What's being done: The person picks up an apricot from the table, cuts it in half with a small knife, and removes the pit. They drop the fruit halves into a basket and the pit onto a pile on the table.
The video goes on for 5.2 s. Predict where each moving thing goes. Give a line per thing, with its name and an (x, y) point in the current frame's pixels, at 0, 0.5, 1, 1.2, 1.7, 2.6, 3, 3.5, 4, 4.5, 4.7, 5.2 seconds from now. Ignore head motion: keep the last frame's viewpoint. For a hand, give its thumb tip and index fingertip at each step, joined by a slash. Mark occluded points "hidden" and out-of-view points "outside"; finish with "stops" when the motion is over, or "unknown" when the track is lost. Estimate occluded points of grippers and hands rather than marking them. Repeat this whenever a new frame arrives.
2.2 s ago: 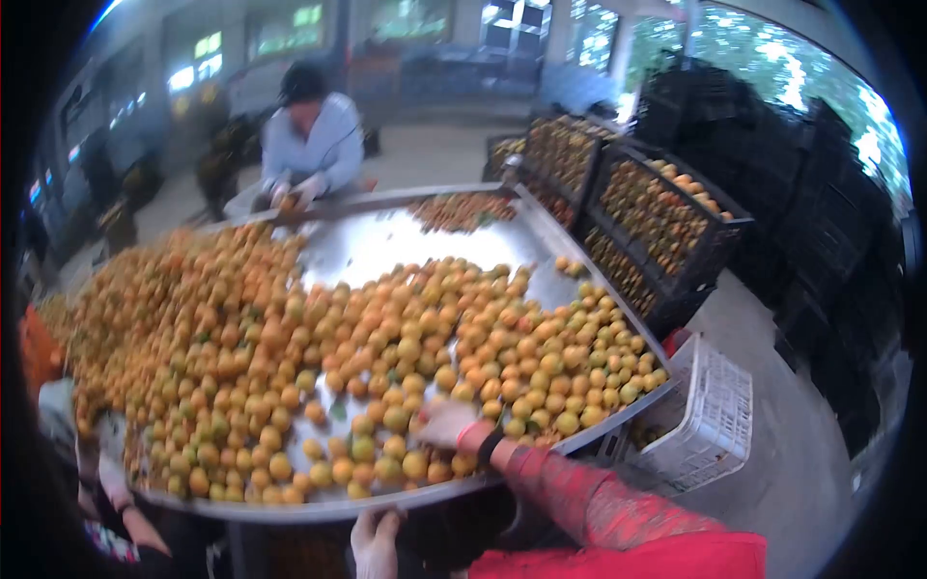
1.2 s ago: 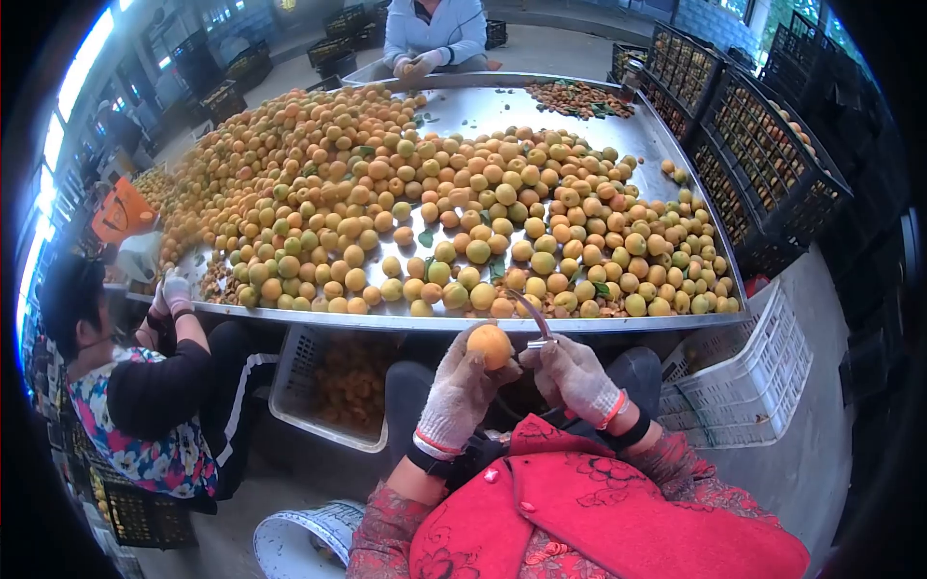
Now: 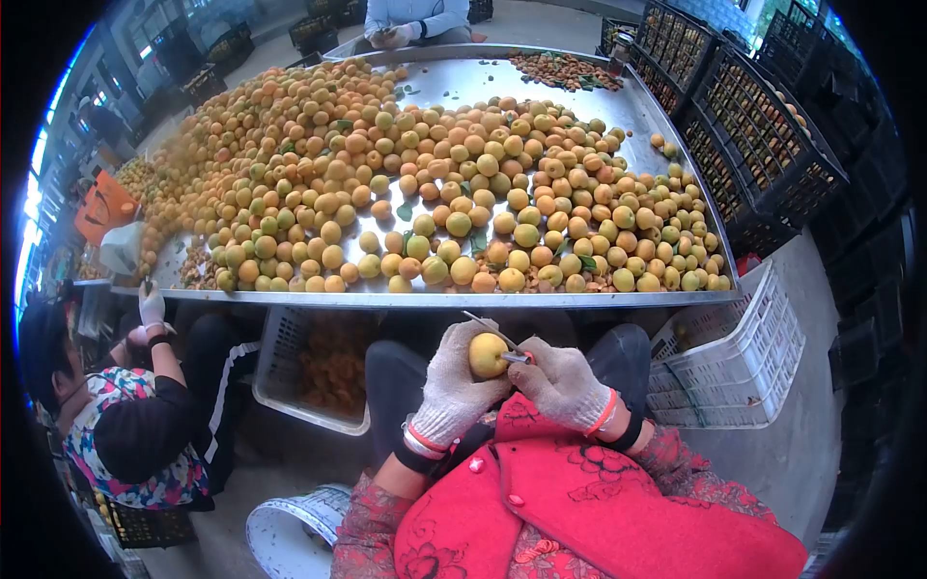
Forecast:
small curved knife with red handle: (514, 352) (515, 360) (482, 356) (485, 349) (490, 343) (489, 379) (485, 358) (481, 336) (478, 318) (473, 339) (475, 341) (480, 346)
yellow-orange apricot: (488, 355) (487, 366) (454, 379) (453, 381) (421, 351) (442, 355) (463, 347) (447, 325) (458, 316) (456, 325) (450, 327) (444, 331)
left hand: (513, 375)/(492, 329) (499, 376)/(483, 341) (472, 390)/(455, 363) (480, 400)/(466, 363) (443, 368)/(427, 330) (458, 372)/(444, 320) (461, 352)/(473, 333) (424, 321)/(448, 306) (450, 308)/(457, 289) (452, 316)/(466, 305) (459, 325)/(448, 306) (431, 325)/(447, 301)
right hand: (510, 371)/(522, 369) (503, 376)/(511, 374) (469, 375)/(473, 372) (479, 369)/(467, 363) (483, 388)/(488, 384) (485, 401)/(501, 395) (480, 378)/(476, 367) (467, 352)/(459, 341) (489, 324)/(465, 318) (464, 361)/(454, 340) (462, 359)/(456, 349) (463, 371)/(471, 363)

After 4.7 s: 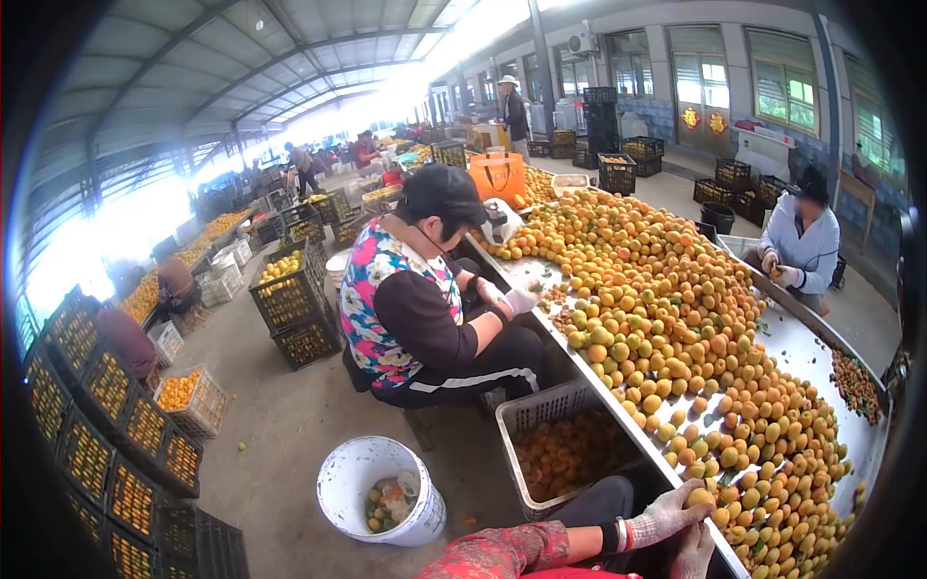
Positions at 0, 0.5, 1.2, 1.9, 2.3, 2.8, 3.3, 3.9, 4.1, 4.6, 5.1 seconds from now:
small curved knife with red handle: (696, 523) (696, 527) (695, 533) (701, 536) (692, 544) (695, 543) (695, 546) (695, 550) (691, 552) (720, 548) (734, 534)
yellow-orange apricot: (700, 502) (703, 500) (710, 511) (707, 521) (693, 527) (707, 525) (706, 534) (695, 537) (694, 537) (693, 537) hidden
left hand: (709, 504)/(707, 492) (708, 490)/(715, 488) (709, 491)/(719, 513) (713, 516)/(722, 512) (702, 528)/(707, 522) (707, 533)/(720, 524) (710, 535)/(716, 527) (697, 545)/(709, 529) (694, 547)/(708, 527) (695, 540)/(700, 534) (708, 547)/(718, 548)
right hand: (696, 520)/(688, 517) (682, 529)/(684, 531) (684, 534)/(683, 539) (688, 542)/(695, 540) (674, 551)/(666, 552) (683, 548)/(670, 554) (679, 554)/(674, 551) (682, 557)/(670, 559) (673, 560)/(666, 561) (699, 551)/(704, 550) (724, 526)/(727, 538)

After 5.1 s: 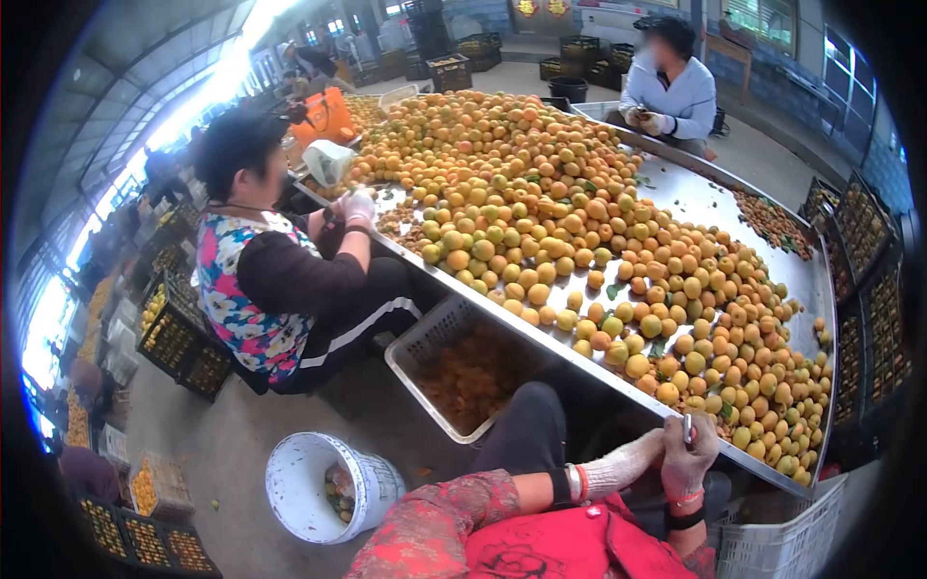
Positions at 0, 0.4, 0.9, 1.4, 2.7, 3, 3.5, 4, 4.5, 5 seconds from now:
small curved knife with red handle: (688, 430) (689, 417) (670, 432) (637, 446) (713, 431) (712, 435) (684, 427) (673, 439) (676, 442) (679, 445)
yellow-orange apricot: hidden hidden hidden hidden (674, 433) (674, 433) (645, 430) (642, 434) (644, 442) (645, 455)
left hand: (664, 442)/(678, 438) (662, 434)/(669, 426) (657, 428)/(669, 431) (647, 425)/(659, 434) (630, 392)/(667, 413) (639, 410)/(650, 418) (493, 352)/(490, 344) (630, 424)/(639, 434) (639, 426)/(646, 434) (651, 471)/(648, 458)
right hand: (672, 424)/(681, 437) (670, 412)/(677, 424) (663, 431)/(670, 434) (638, 442)/(647, 446) (697, 420)/(685, 418) (694, 424)/(684, 425) (662, 423)/(656, 416) (641, 445)/(652, 422) (650, 449)/(655, 431) (664, 442)/(657, 438)

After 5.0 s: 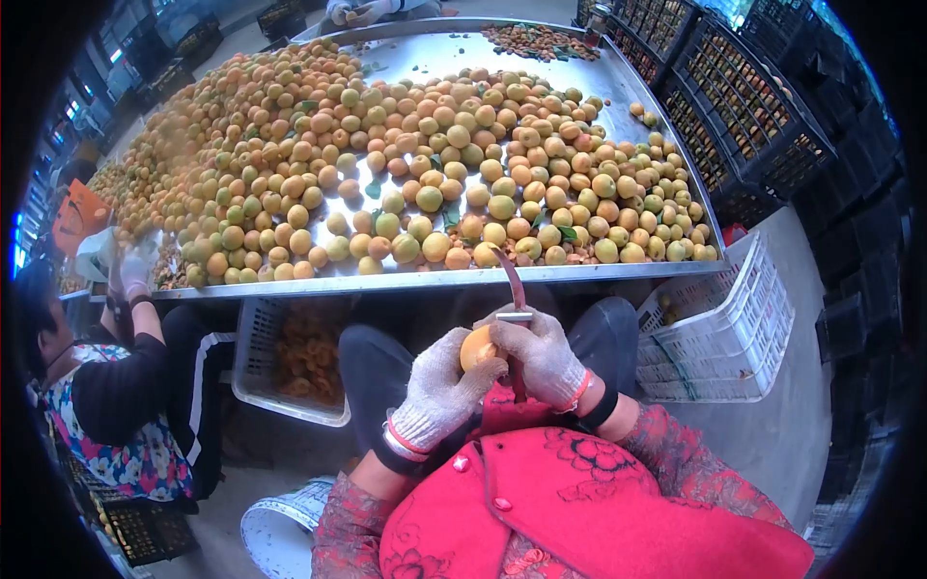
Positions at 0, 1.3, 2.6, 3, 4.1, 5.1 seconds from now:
small curved knife with red handle: (517, 316) (577, 285) (595, 333) (595, 291) (588, 293) (581, 297)
yellow-orange apricot: (481, 350) (482, 354) (493, 362) (495, 368) (498, 385) (507, 388)
left hand: (500, 365)/(488, 351) (500, 368)/(489, 331) (513, 371)/(500, 341) (515, 375)/(498, 344) (508, 383)/(509, 362) (533, 395)/(518, 361)
right hand: (493, 324)/(485, 322) (531, 284)/(530, 254) (536, 325)/(541, 298) (541, 292)/(546, 277) (542, 305)/(537, 314) (567, 277)/(554, 314)

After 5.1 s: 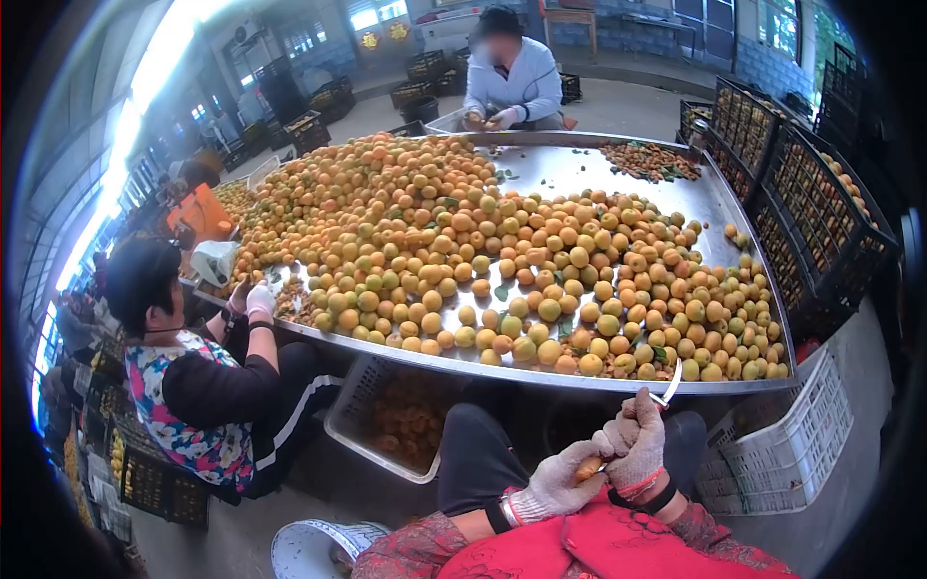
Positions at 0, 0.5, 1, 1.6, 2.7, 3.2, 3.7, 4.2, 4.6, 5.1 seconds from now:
small curved knife with red handle: (658, 404) (656, 418) (654, 412) (670, 421) (647, 412) (650, 413) (644, 414) (625, 416) (628, 415) (567, 426)
yellow-orange apricot: (588, 468) (578, 466) (579, 476) (577, 466) (581, 478) (578, 479) (576, 483) (578, 472) (563, 451) (543, 439)
left hand: (606, 476)/(601, 447) (597, 477)/(588, 451) (595, 485)/(588, 456) (598, 481)/(586, 452) (603, 493)/(595, 462) (605, 495)/(589, 466) (593, 496)/(583, 468) (594, 481)/(589, 460) (581, 464)/(568, 441) (557, 439)/(553, 422)
right hand: (650, 388)/(635, 414) (630, 411)/(623, 430) (640, 400)/(621, 424) (637, 414)/(628, 423) (624, 409)/(614, 424) (636, 405)/(616, 424) (632, 403)/(615, 423) (625, 399)/(616, 420) (628, 397)/(613, 413) (562, 429)/(539, 435)

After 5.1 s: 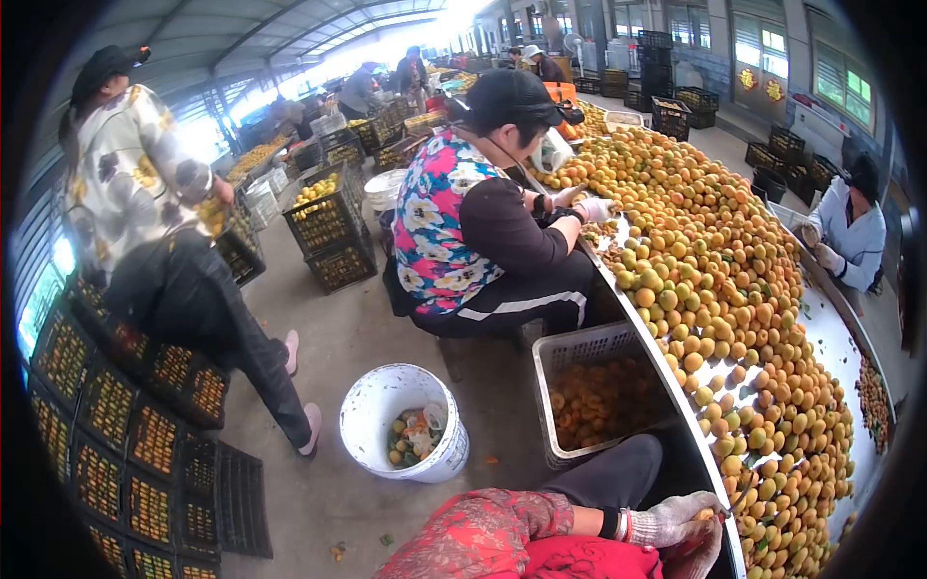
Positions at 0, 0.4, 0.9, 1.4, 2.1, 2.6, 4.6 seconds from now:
small curved knife with red handle: (723, 521) (716, 517) (720, 522) (725, 536) (737, 543) (730, 529) hidden
yellow-orange apricot: (702, 515) (698, 521) (692, 527) (702, 533) (715, 539) (720, 523) hidden
left hand: (711, 523)/(717, 510) (708, 496)/(713, 508) (704, 489)/(703, 497) (706, 505)/(712, 508) (715, 505)/(711, 532) (723, 518)/(730, 517) unknown
right hand: (719, 520)/(703, 511) (700, 510)/(701, 498) (699, 522)/(703, 510) (710, 531)/(715, 519) (722, 535)/(729, 527) (716, 528)/(725, 518) unknown

